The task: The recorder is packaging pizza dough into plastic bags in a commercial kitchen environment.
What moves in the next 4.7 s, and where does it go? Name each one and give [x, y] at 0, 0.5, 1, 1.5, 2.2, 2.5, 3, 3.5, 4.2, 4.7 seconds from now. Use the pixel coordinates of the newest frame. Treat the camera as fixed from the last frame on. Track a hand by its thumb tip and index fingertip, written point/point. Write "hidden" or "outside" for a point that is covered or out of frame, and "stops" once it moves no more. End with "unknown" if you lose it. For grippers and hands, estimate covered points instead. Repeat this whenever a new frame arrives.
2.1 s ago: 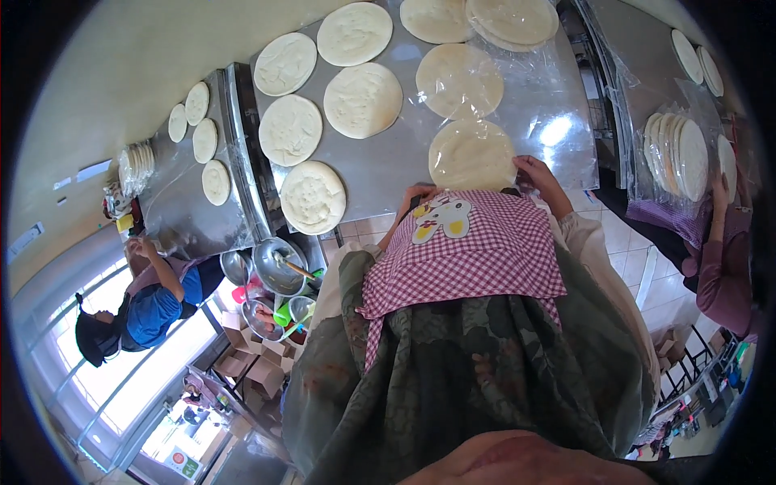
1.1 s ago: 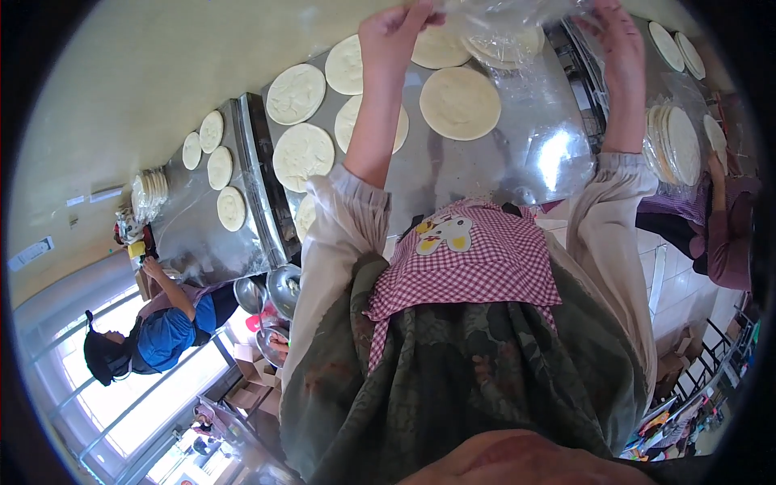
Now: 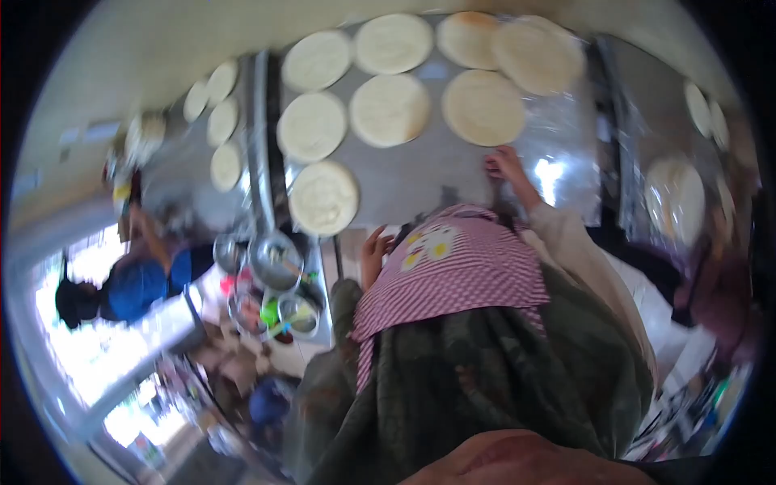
left hand: [382, 239]/[384, 228] [402, 208]/[400, 186] [446, 204]/[446, 181] [410, 245]/[412, 232] [362, 338]/[362, 331] [403, 234]/[403, 230] [510, 212]/[519, 209] [506, 135]/[510, 124] [582, 118]/[583, 122] [559, 47]/[558, 50]
right hand: [489, 155]/[494, 148] [516, 213]/[514, 221] [547, 305]/[543, 309] [528, 325]/[528, 330] [481, 271]/[482, 268] [553, 293]/[553, 289] [497, 311]/[495, 309] [574, 242]/[576, 237] [628, 8]/[626, 7] outside

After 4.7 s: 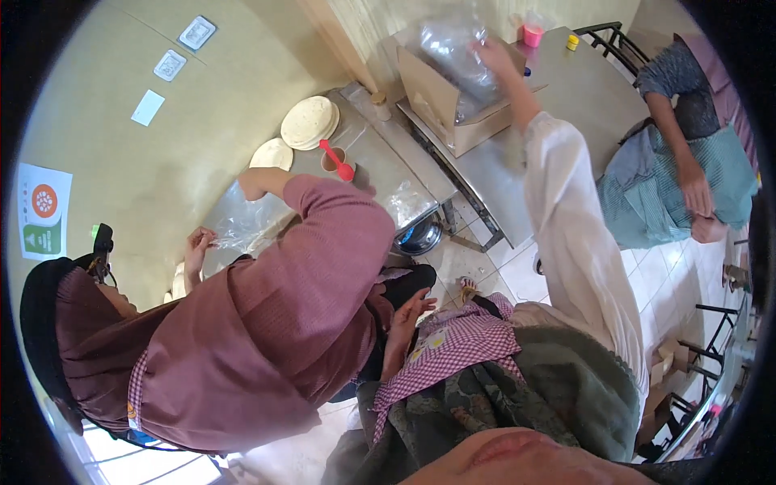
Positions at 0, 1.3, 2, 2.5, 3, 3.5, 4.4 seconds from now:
large bundle of clear plastic bags: [456, 55] [464, 45] [458, 42] [447, 25] [428, 36] [427, 36] [507, 26]
small bunch of clear plastic bags: hidden [415, 116] [410, 116] [390, 99] [386, 123] [381, 128] [421, 96]
left hand: [419, 304]/[427, 294] [425, 146]/[441, 136] [422, 137]/[423, 127] [406, 137]/[434, 128] [408, 137]/[408, 128] [404, 144]/[403, 135] [371, 149]/[380, 140]
right hand: [467, 47]/[470, 47] [478, 97]/[485, 61] [503, 75]/[515, 62] [470, 167]/[454, 154] [450, 109]/[513, 44] [443, 82]/[471, 58] [575, 26]/[563, 22]

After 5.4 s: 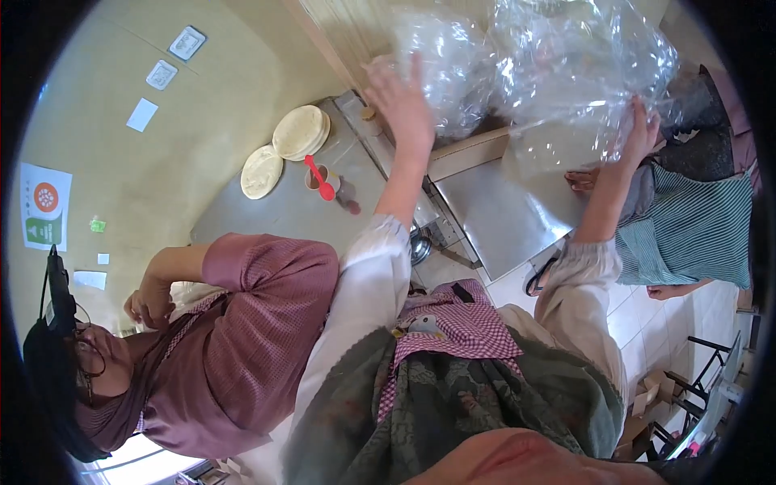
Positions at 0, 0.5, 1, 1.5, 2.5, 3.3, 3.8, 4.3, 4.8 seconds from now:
large bundle of clear plastic bags: [443, 70] [446, 66] [485, 58] hidden hidden hidden hidden hidden hidden
small bunch of clear plastic bags: [580, 79] [586, 109] [554, 181] [288, 338] [184, 341] [132, 298] [144, 283] [146, 283] [158, 285]
left hand: [411, 96]/[395, 65] [493, 136]/[445, 67] [537, 247]/[531, 222] [381, 332]/[374, 308] [300, 443]/[298, 441] [159, 299]/[174, 285] [188, 289]/[190, 283] [174, 289]/[161, 273] [200, 299]/[189, 279]
right hand: [633, 98]/[641, 103] [646, 159]/[653, 154] [629, 233]/[627, 204] [323, 231]/[295, 192] [205, 281]/[204, 271] [183, 299]/[180, 299] [177, 285]/[168, 273] [192, 258]/[204, 245] [184, 248]/[191, 240]

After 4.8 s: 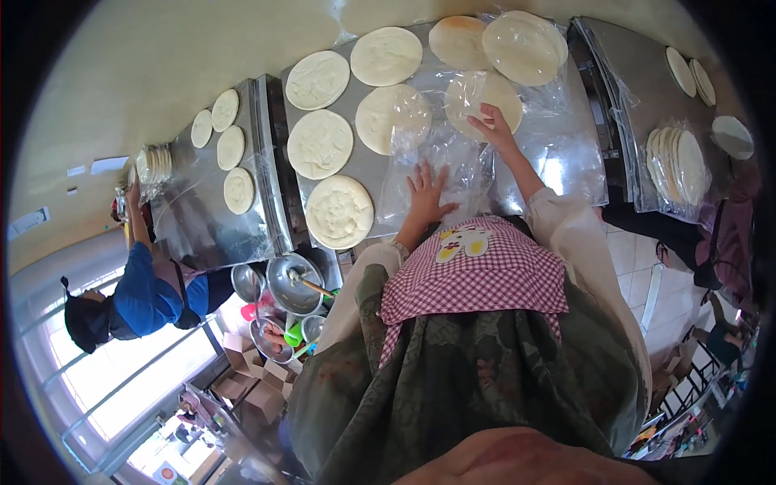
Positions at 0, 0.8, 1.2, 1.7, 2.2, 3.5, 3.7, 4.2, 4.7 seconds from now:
pale round pizza base: [483, 105] [483, 105] [483, 105] [483, 105] [483, 105] [506, 101] [561, 115] [564, 142] [550, 144]
small bunch of clear plastic bags: [439, 170] [454, 169] [477, 170] stops
clear plastic bag: [467, 109] [523, 18] [451, 136] [447, 128] [430, 146] [397, 105] [440, 100] [489, 115] [490, 118]
left hand: [454, 206]/[445, 166] [452, 189]/[448, 163] [419, 128]/[423, 112] [447, 111]/[442, 97] [437, 144]/[432, 128] [390, 74]/[374, 60] [451, 66]/[438, 50] [498, 84]/[494, 73] [503, 86]/[502, 74]
right hand: [470, 115]/[476, 105] [549, 21]/[530, 14] [482, 105]/[468, 102] [458, 127]/[468, 111] [450, 148]/[454, 140] [531, 116]/[541, 112] [596, 138]/[604, 137] [589, 163]/[599, 162] [576, 162]/[587, 163]

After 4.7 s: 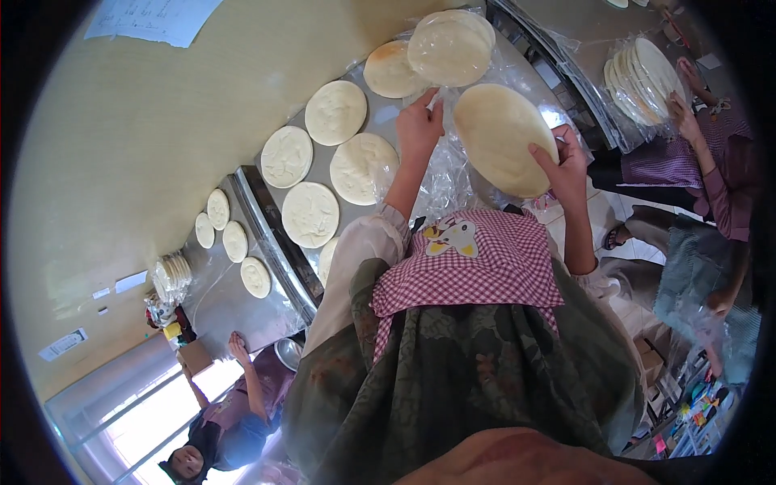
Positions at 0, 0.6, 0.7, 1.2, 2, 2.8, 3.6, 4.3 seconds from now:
pale round pizza base: [504, 139] [522, 134] [515, 134] [492, 151] [478, 136] [494, 127] [484, 153] [451, 131]
clear plastic bag: [443, 139] [447, 139] [450, 138] [471, 150] [474, 135] [495, 129] [483, 157] [453, 141]
left hand: [441, 103]/[436, 91] [447, 104]/[445, 92] [450, 103]/[448, 91] [468, 108]/[471, 92] [464, 156]/[458, 127] [451, 153]/[463, 156] [471, 181]/[484, 182] [381, 155]/[411, 151]
right hand: [533, 146]/[545, 141] [555, 146]/[566, 144] [547, 150]/[559, 146] [506, 158]/[519, 148] [505, 145]/[507, 124] [516, 145]/[519, 130] [511, 136]/[501, 133] [544, 103]/[518, 111]

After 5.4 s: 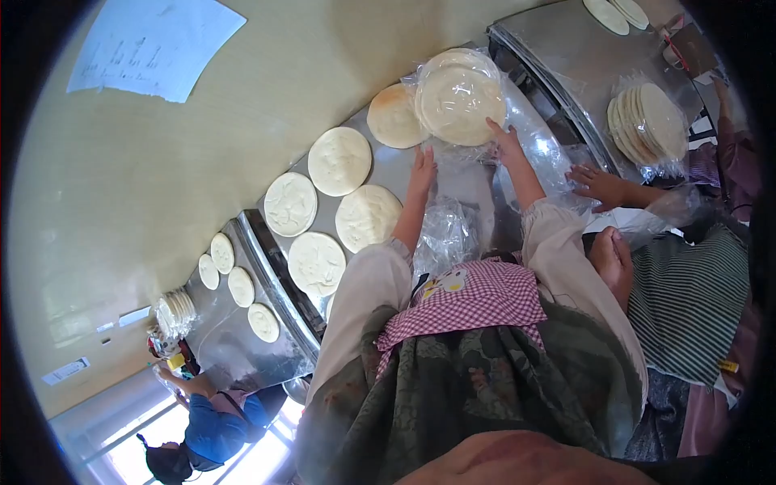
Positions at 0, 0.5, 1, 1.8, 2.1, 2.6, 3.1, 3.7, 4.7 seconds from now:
pale round pizza base: [462, 104] [455, 90] [462, 89] stops
browned round pizza base: [398, 116] [398, 116] [398, 116] [398, 116] [398, 116] [398, 116] [416, 113] [437, 171] [447, 209]
small bunch of clear plastic bags: [446, 236] [446, 236] [446, 236] [442, 252] [447, 240] [441, 255] stops
clear plastic bag: [462, 109] [455, 94] [464, 93] stops
clear plastic bag: hidden hidden hidden [457, 213] [488, 153] [422, 219] [374, 259] [348, 268] [395, 250]
left hand: [425, 143]/[418, 143] [439, 118]/[453, 128] [409, 253]/[406, 236] [439, 284]/[433, 259] [441, 279]/[436, 256] [384, 256]/[390, 238] [335, 276]/[343, 256] [315, 282]/[322, 258] [330, 274]/[342, 255]
right hand: [484, 112]/[506, 117] [481, 91]/[506, 82] [472, 210]/[475, 197] [470, 179]/[469, 179] [522, 99]/[506, 103] [435, 178]/[424, 190] [438, 123]/[441, 133] [472, 179]/[470, 177] [457, 204]/[455, 208]

